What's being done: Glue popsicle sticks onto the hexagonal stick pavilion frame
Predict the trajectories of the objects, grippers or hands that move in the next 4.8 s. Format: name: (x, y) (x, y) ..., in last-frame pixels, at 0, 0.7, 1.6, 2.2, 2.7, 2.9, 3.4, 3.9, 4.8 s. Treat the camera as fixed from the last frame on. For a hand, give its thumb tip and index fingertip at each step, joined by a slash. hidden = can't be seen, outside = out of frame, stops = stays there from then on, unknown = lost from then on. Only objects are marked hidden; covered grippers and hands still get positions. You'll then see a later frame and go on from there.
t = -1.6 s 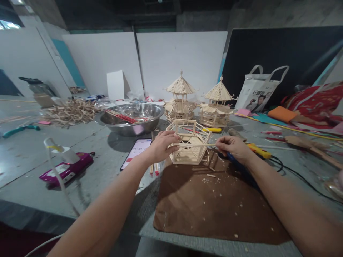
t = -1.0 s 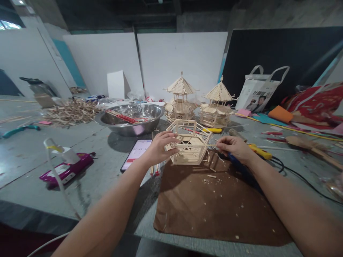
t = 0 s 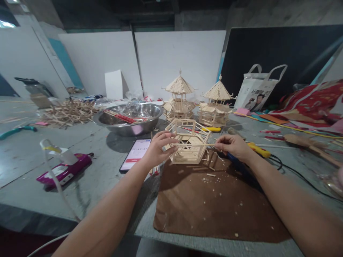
long thin wooden stick: (200, 145) (200, 145) (199, 141) (169, 129) (168, 131) stops
right hand: (214, 145)/(216, 146) (213, 146)/(215, 147) (216, 142)/(218, 145) (186, 146)/(181, 145) (181, 147)/(179, 148) stops

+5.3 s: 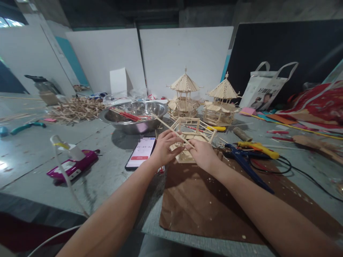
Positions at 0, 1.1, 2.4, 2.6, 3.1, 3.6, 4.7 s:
long thin wooden stick: (174, 131) (175, 132) (175, 133) (175, 128) (200, 133) (203, 140) (203, 142)
left hand: (185, 148)/(185, 143) (184, 147)/(185, 144) (184, 147)/(185, 142) (183, 148)/(184, 138) (175, 143)/(180, 136) (181, 147)/(182, 139) (182, 146)/(182, 142)
right hand: (187, 146)/(185, 147) (188, 145)/(184, 146) (188, 146)/(182, 144) (188, 143)/(185, 137) (224, 131)/(221, 132) (223, 138)/(221, 139) (221, 141)/(219, 143)

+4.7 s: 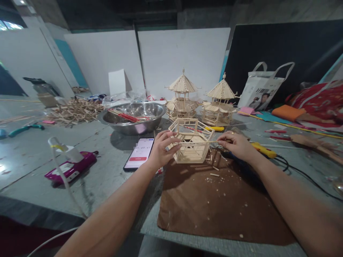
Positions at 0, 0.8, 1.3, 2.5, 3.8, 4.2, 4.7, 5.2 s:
long thin wooden stick: (200, 143) (201, 142) (201, 142) (201, 142) (197, 134) (187, 149) (163, 150) (162, 157)
left hand: (180, 146)/(180, 142) (180, 145)/(181, 142) (180, 147)/(180, 142) (180, 147)/(181, 142) (181, 148)/(180, 137) (182, 150)/(185, 139) (163, 130)/(165, 141) (171, 140)/(172, 139)
right hand: (218, 141)/(217, 143) (219, 141)/(216, 143) (218, 141)/(216, 143) (218, 141)/(216, 143) (220, 138)/(219, 139) (206, 153)/(207, 159) (241, 126)/(241, 139) (215, 136)/(215, 132)

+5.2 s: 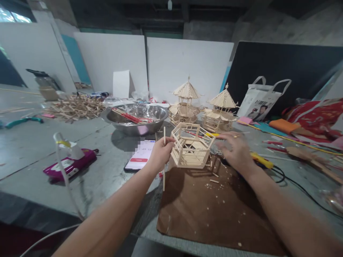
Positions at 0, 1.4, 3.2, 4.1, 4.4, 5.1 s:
long thin wooden stick: (164, 159) (167, 166) stops
yellow hot glue gun: (260, 159) (260, 159) hidden (208, 167) (203, 168) (205, 168)
left hand: (174, 143)/(175, 143) (181, 149)/(179, 153) (179, 146)/(179, 151) stops
right hand: (217, 142)/(217, 138) (185, 151)/(183, 151) unknown

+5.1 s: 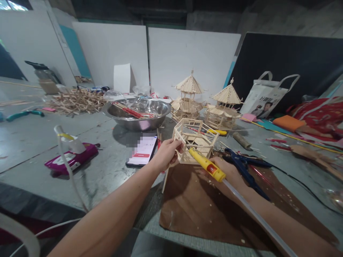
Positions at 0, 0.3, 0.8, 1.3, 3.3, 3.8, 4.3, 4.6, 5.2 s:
long thin wooden stick: (169, 162) (169, 162) (169, 162) (169, 162) (167, 159) (163, 150) (173, 144) (185, 138) (205, 144)
yellow hot glue gun: (207, 165) (207, 165) (207, 163) (207, 162) (228, 152) (264, 137) (254, 144) (269, 149) (269, 149)
left hand: (182, 143)/(183, 148) (181, 142)/(182, 148) (182, 142)/(182, 148) (182, 142)/(183, 148) (176, 136)/(180, 144) (167, 123)/(168, 135) (165, 125)/(165, 132) (181, 134)/(177, 137) (182, 137)/(180, 140)
right hand: (207, 170)/(206, 165) (206, 171)/(207, 166) (204, 169)/(206, 165) (204, 169)/(207, 167) (228, 159)/(226, 154) (259, 133)/(262, 142) (256, 136)/(261, 146) (229, 138)/(225, 136) (228, 144)/(227, 146)

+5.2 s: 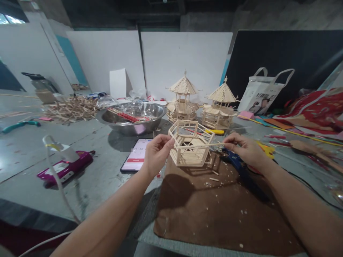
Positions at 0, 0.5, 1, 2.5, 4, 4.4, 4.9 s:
long thin wooden stick: (199, 146) (202, 146) (202, 146) (203, 146) (207, 145) stops
left hand: (174, 141)/(173, 144) (176, 145)/(176, 147) (178, 146)/(177, 148) (179, 146)/(177, 148) (203, 146)/(201, 145) stops

